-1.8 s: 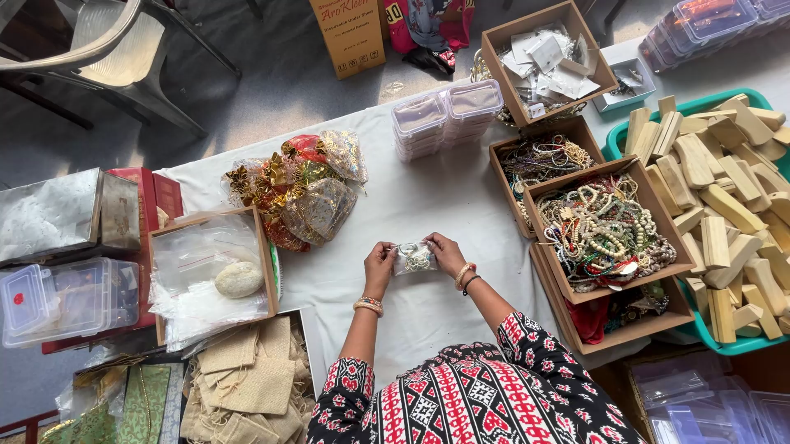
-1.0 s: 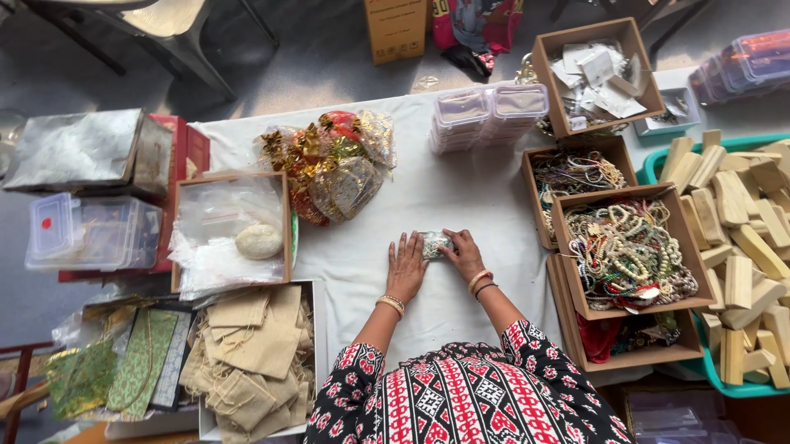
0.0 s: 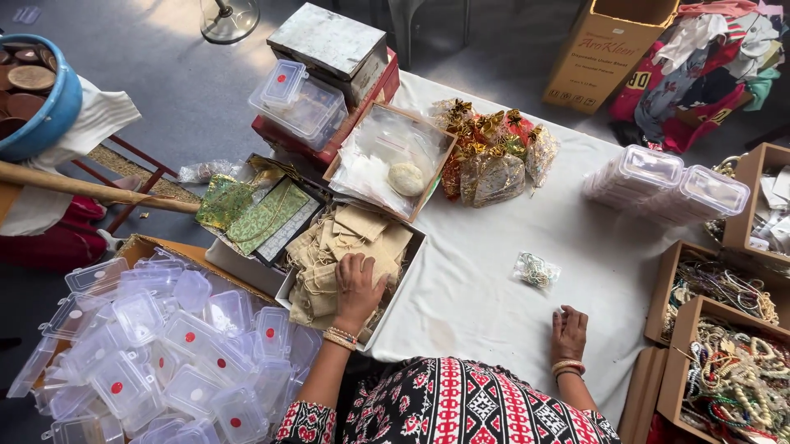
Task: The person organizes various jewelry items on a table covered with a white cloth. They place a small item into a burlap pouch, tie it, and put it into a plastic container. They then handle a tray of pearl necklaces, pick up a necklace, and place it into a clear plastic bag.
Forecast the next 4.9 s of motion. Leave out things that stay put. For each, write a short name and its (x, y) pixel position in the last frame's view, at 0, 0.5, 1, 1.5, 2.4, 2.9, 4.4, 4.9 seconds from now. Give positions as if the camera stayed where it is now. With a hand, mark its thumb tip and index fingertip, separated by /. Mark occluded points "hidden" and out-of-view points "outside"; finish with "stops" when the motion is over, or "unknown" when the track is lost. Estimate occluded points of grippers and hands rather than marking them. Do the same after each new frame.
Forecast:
small clear bag of jewelry: (536, 271) (536, 271) (536, 271) (536, 271) (538, 267) (564, 268) (572, 266) (569, 263)
burlap drawstring pouch: hidden hidden (368, 255) (474, 331) (494, 300) (511, 282) (524, 247) (529, 249)
left hand: (387, 280)/(371, 259) (368, 253)/(346, 223) (363, 263)/(362, 231) (472, 316)/(493, 306) (499, 285)/(506, 284) (521, 270)/(530, 269) (554, 274)/(568, 274) (553, 272)/(565, 271)
right hand: (558, 312)/(563, 306) (560, 314)/(563, 310) (559, 313)/(563, 310) (518, 311)/(511, 302) (537, 276)/(555, 249) (557, 277)/(568, 270) (557, 271)/(560, 261) (556, 268)/(554, 257)

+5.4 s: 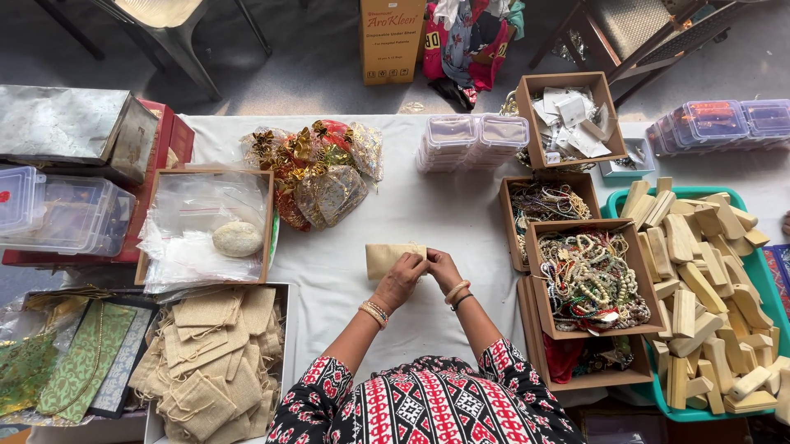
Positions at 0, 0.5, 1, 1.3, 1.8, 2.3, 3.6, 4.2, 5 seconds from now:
burlap drawstring pouch: (393, 259) (400, 256) (395, 256) (395, 258) (397, 253) (391, 257) (413, 256) (410, 261) (409, 269)
left hand: (420, 272)/(427, 264) (383, 259)/(373, 235) (419, 289)/(409, 283) (411, 287)/(412, 286) (413, 290)/(412, 287) (413, 279)/(411, 266) (404, 256)/(403, 252) (397, 258)/(392, 253) (400, 256)/(399, 260)

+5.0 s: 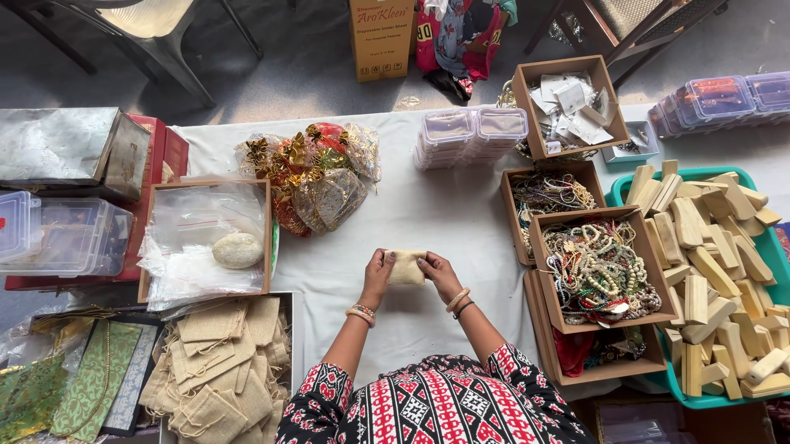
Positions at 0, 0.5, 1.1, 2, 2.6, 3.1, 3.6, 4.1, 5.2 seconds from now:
burlap drawstring pouch: (406, 268) (410, 268) (435, 273) (433, 273) (433, 274) (433, 271) (436, 274) (446, 285) (446, 286)
clear plastic container with red sticker: hidden hidden hidden hidden hidden outside (147, 443) (384, 287) (398, 277)
left hand: (397, 255)/(396, 259) (393, 253)/(390, 255) (355, 315)/(354, 310) outside outside/(160, 443) outside (148, 433)/(106, 424) (395, 303)/(390, 275) (398, 294)/(400, 265)
right hand: (416, 260)/(409, 258) (409, 267)/(413, 255) (438, 271)/(449, 259) (436, 272)/(449, 260) (437, 272)/(450, 261) (436, 271)/(451, 260) (439, 273)/(452, 262) (452, 283)/(461, 271) (450, 287)/(452, 269)

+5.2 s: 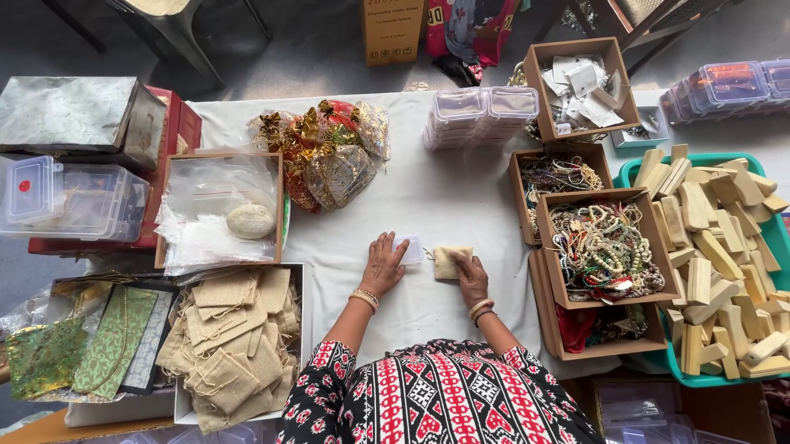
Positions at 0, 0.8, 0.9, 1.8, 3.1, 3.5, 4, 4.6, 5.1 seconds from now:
burlap drawstring pouch: (452, 261) (432, 229) (433, 230) (436, 234) (413, 256) (420, 254) (420, 248) (418, 251) (413, 250)
clear plastic container with red sticker: (405, 250) (420, 247) (417, 249) (410, 241) stops
left hand: (404, 267)/(408, 238) (420, 258)/(417, 237) (411, 239)/(405, 229) (420, 270)/(393, 226) (403, 251)/(401, 246) (410, 260)/(412, 246) (417, 260)/(413, 248) (403, 261)/(410, 251) (396, 240)/(376, 215)
right hand: (455, 263)/(458, 245) (421, 266)/(429, 233) (422, 268)/(428, 233) (447, 237)/(440, 228) (419, 244)/(417, 234) (429, 238)/(435, 231) (428, 257)/(426, 253) (428, 253)/(422, 239) (426, 256)/(425, 240)

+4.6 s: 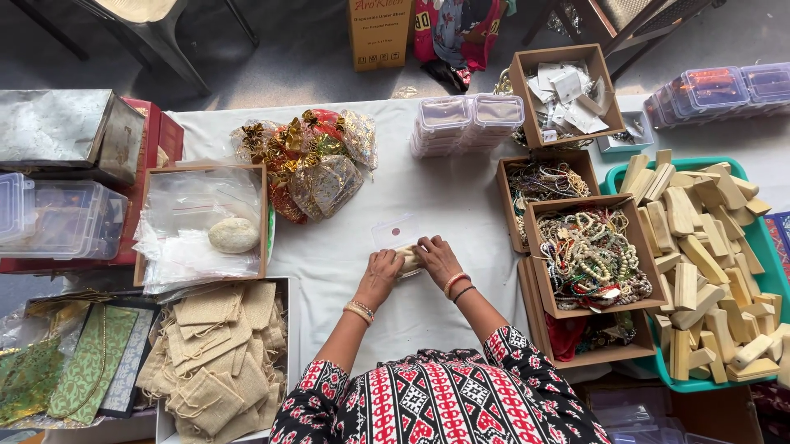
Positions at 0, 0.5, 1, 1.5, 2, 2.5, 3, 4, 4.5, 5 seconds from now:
clear plastic container with red sticker: (402, 247) (402, 248) (409, 257) (408, 260) (408, 260) (405, 257) (435, 175) (442, 170) stops
left hand: (395, 269)/(402, 259) (388, 249)/(366, 224) (401, 286)/(400, 261) (401, 282)/(401, 267) (401, 282)/(402, 267) (400, 276)/(398, 260) (427, 193)/(428, 174) (397, 108)/(398, 111) (439, 109)/(438, 95) (453, 114)/(449, 104)
right hand: (420, 261)/(414, 247) (418, 264)/(417, 248) (425, 262)/(427, 252) (423, 272)/(421, 254) (425, 271)/(424, 257) (452, 261)/(456, 251) (459, 256)/(461, 248) stops

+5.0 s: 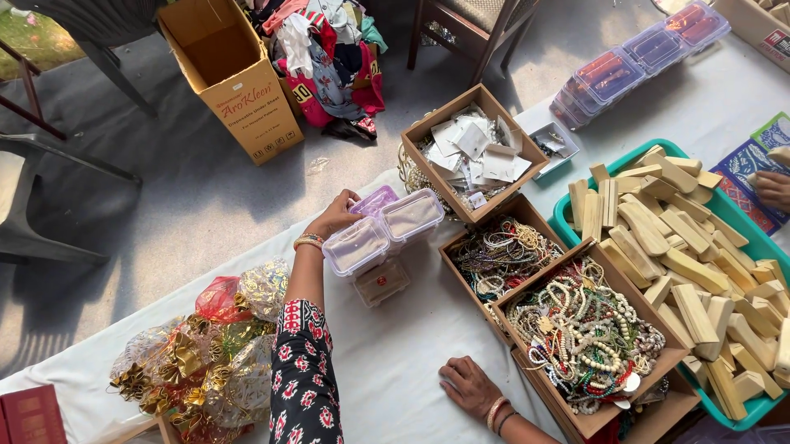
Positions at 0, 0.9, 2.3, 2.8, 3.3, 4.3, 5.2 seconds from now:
small purple plastic box: (374, 202) (314, 265) (322, 279) (322, 279) (322, 279) (330, 273) (319, 279)
stack of clear plastic containers: (411, 220) (411, 220) (409, 212) (407, 203) (405, 201) (399, 205) (399, 205)
left hand: (370, 216)/(362, 201) (319, 271)/(294, 276) (396, 254)/(384, 235) (399, 210)/(399, 207) (397, 208)/(394, 204) (351, 271)/(329, 268) (349, 249)/(319, 252)
right hand: (443, 385)/(443, 372) (442, 386)/(441, 372) (444, 233)/(420, 226) (432, 218)/(404, 212) (431, 204)/(403, 204) (432, 286)/(431, 269) (378, 254)/(384, 248)

